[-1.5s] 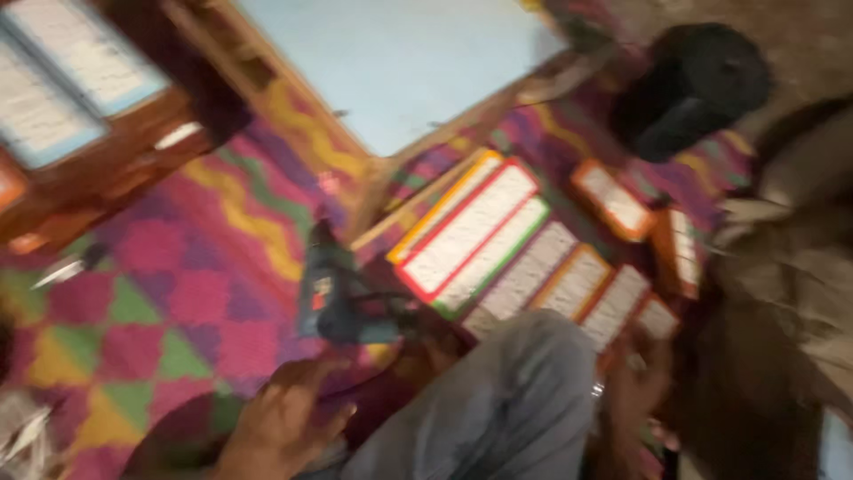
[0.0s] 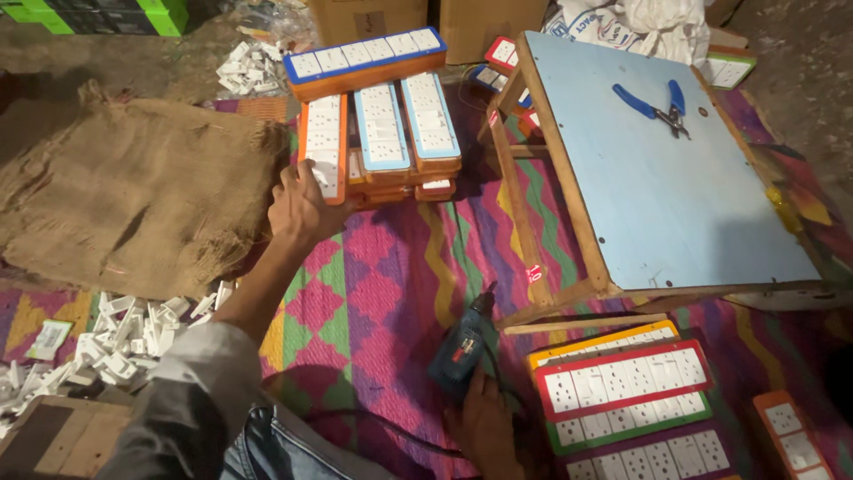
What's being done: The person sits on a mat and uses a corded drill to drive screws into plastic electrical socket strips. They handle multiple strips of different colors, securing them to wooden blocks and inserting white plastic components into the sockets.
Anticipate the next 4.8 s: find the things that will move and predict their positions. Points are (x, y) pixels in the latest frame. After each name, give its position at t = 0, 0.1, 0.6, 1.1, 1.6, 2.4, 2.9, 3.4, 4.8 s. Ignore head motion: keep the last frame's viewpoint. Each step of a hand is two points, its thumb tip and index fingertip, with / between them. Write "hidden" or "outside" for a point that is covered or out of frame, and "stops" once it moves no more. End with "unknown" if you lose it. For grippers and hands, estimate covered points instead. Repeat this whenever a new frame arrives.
teal corded drill: (462, 349) (465, 348) (462, 368) (467, 363) (471, 339) outside outside outside (448, 474)
long orange-framed socket strip: (324, 144) (328, 148) (305, 163) stops
blue-framed socket panel: (365, 55) (365, 55) (332, 56) (365, 4) (378, 216) (352, 375) (358, 386) (341, 399) (354, 403)
long wooden socket base box: (371, 77) (371, 77) (341, 80) (371, 33) (380, 239) (357, 382) (357, 388) (337, 372) (337, 372)
left hand: (359, 206)/(307, 162) (364, 206)/(303, 165) (318, 121)/(255, 62) (341, 58)/outside (332, 284)/(290, 234) (413, 412)/(410, 340) (436, 412)/(425, 349) (414, 402)/(424, 369) (426, 406)/(429, 372)
right hand: (448, 410)/(484, 360) (448, 413)/(483, 361) (456, 412)/(489, 362) (461, 397)/(492, 342) (457, 380)/(501, 327) outside outside outside outside

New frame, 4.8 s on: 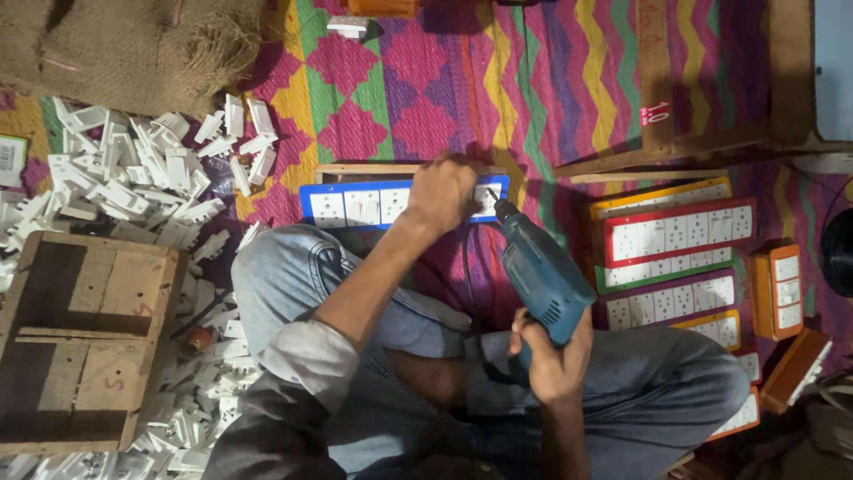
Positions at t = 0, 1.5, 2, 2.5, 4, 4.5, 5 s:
teal corded drill: (544, 273) (518, 272) (508, 275) (500, 264) (448, 264) (444, 264) (417, 267)
blue-framed socket panel: (404, 201) (408, 202) (413, 199) (409, 198) (423, 193) stops
left hand: (476, 207)/(483, 173) (455, 206)/(457, 175) (446, 201)/(449, 169) (438, 193)/(446, 170) (393, 164)/(395, 160) (383, 170)/(394, 168) (374, 162)/(370, 152)
right hand: (530, 326)/(543, 292) (512, 328)/(533, 268) (505, 328)/(521, 263) (495, 315)/(508, 260) (446, 322)/(470, 237) (444, 316)/(463, 233) (420, 319)/(448, 238)

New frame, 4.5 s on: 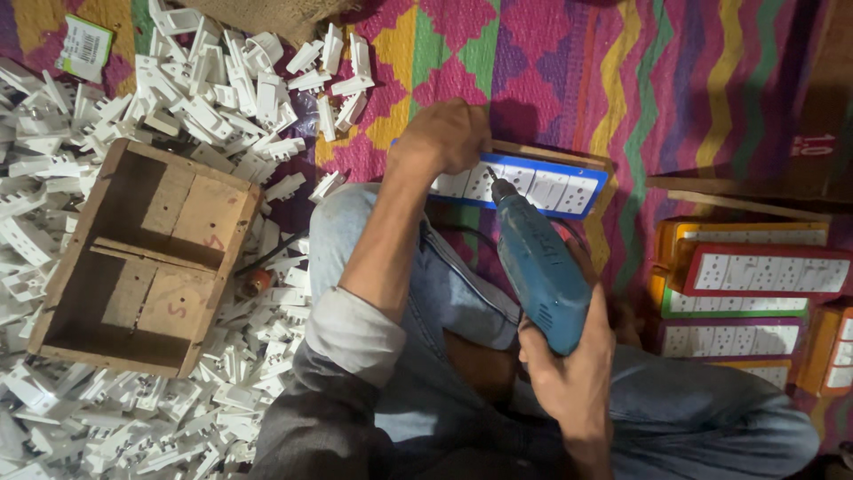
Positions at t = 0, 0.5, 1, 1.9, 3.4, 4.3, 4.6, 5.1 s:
teal corded drill: (541, 271) (512, 269) (496, 270) (457, 266) (749, 381) (694, 337) (688, 334) (682, 328)
blue-framed socket panel: (501, 177) (503, 179) (502, 180) (491, 175) (718, 157) (698, 158) stops
left hand: (469, 145)/(479, 145) (460, 134)/(456, 121) (454, 144)/(444, 126) (416, 136)/(409, 118) (784, 109)/(839, 63) (713, 120)/(691, 105) (706, 122)/(681, 108) (703, 119)/(688, 99)
right hand: (529, 324)/(571, 243) (504, 322)/(557, 247) (491, 329)/(528, 248) (459, 319)/(485, 236) (685, 452)/(684, 390) (634, 401)/(735, 330) (630, 396)/(734, 329) (625, 392)/(727, 324)

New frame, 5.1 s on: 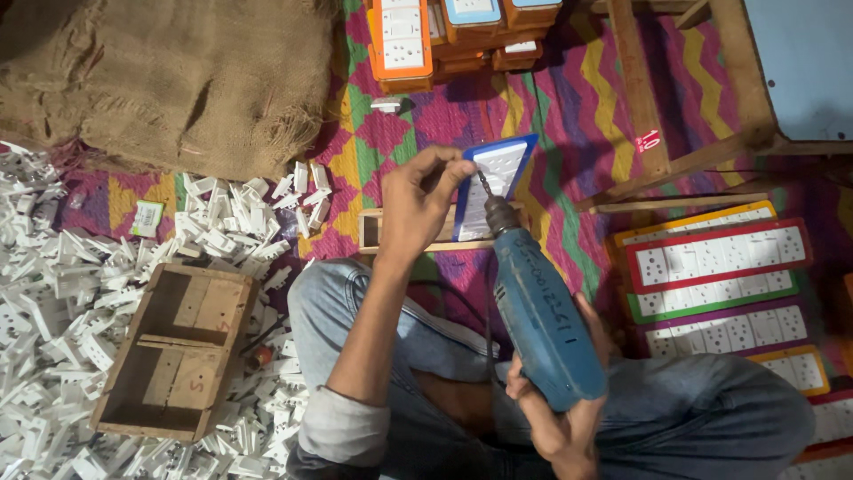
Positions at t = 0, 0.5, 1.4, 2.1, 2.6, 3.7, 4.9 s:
teal corded drill: (546, 313) (541, 318) (530, 316) (526, 320) (518, 315) stops
blue-framed socket panel: (490, 187) (490, 186) (490, 181) (489, 182) (489, 180) (482, 174) (471, 157)
left hand: (468, 166)/(463, 160) (465, 172)/(463, 173) (460, 178)/(457, 179) (461, 187)/(453, 183) (459, 197)/(456, 196) (452, 214)/(447, 211) (452, 225)/(445, 198)
right hand: (524, 387)/(581, 300) (527, 386)/(573, 296) (516, 382)/(560, 296) (513, 384)/(557, 301) (510, 380)/(547, 296) (503, 372)/(537, 292) (511, 365)/(525, 312)

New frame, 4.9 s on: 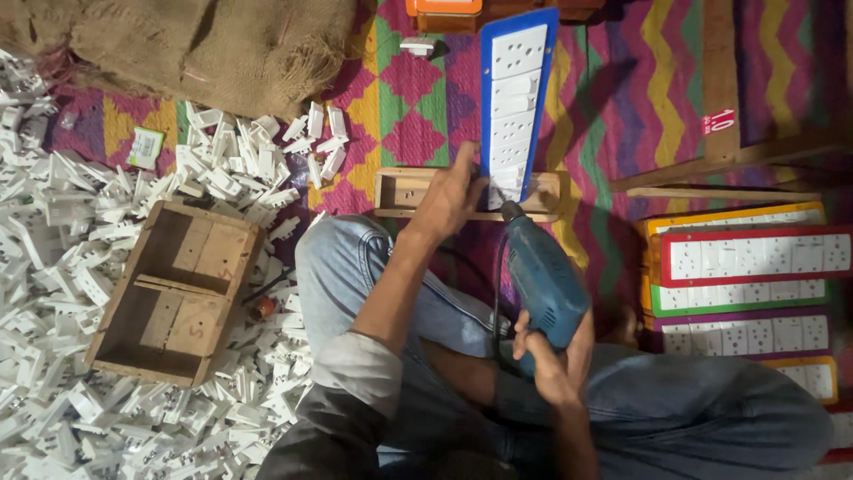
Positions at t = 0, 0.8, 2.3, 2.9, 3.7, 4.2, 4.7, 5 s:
teal corded drill: (545, 280) (543, 275) (630, 276) (608, 265) (606, 293) stops
blue-framed socket panel: (514, 107) (505, 107) (445, 96) (293, 72) (287, 88) (367, 129) (388, 130) (406, 117)
long wooden socket base box: (469, 195) (469, 195) (469, 195) (469, 195) (475, 194) (668, 273) outside outside
left hand: (483, 181)/(479, 150) (481, 182)/(477, 148) (462, 173)/(430, 125) (375, 123)/(315, 103) (375, 126)/(314, 115) (362, 189)/(317, 194) (357, 175)/(358, 170) (376, 158)/(386, 142)
right hand: (533, 335)/(553, 283) (531, 330)/(556, 270) (615, 319)/(597, 287) (611, 285)/(592, 265) (557, 192)/(567, 179) (775, 325)/(789, 301) outside outside

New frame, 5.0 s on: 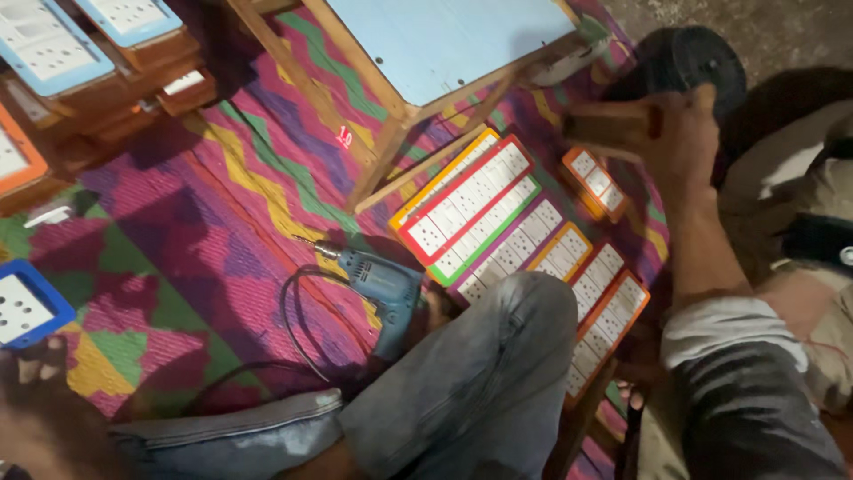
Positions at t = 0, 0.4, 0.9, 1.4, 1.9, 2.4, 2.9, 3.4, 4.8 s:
blue-framed socket panel: (24, 304) (24, 303) outside outside (158, 343) (247, 337) (210, 346) (218, 314) (306, 314)
long wooden socket base box: (620, 127) (603, 121) (538, 212) (216, 380) (214, 364) (214, 364) (214, 364) (122, 384) (201, 339)
left hand: (12, 377)/(20, 347) (0, 370)/(11, 344) (14, 364)/outside outside (252, 341)/(174, 351) (321, 345)/(257, 349) (237, 399)/(202, 376) (100, 359)/(75, 332) (253, 374)/(175, 339)
right hand: (643, 132)/(649, 107) (615, 135)/(613, 116) (456, 226)/(440, 207) (352, 301)/(352, 279) (415, 309)/(411, 279) (600, 220)/(610, 202) (384, 329)/(372, 269) (289, 337)/(261, 272) (408, 277)/(358, 232)

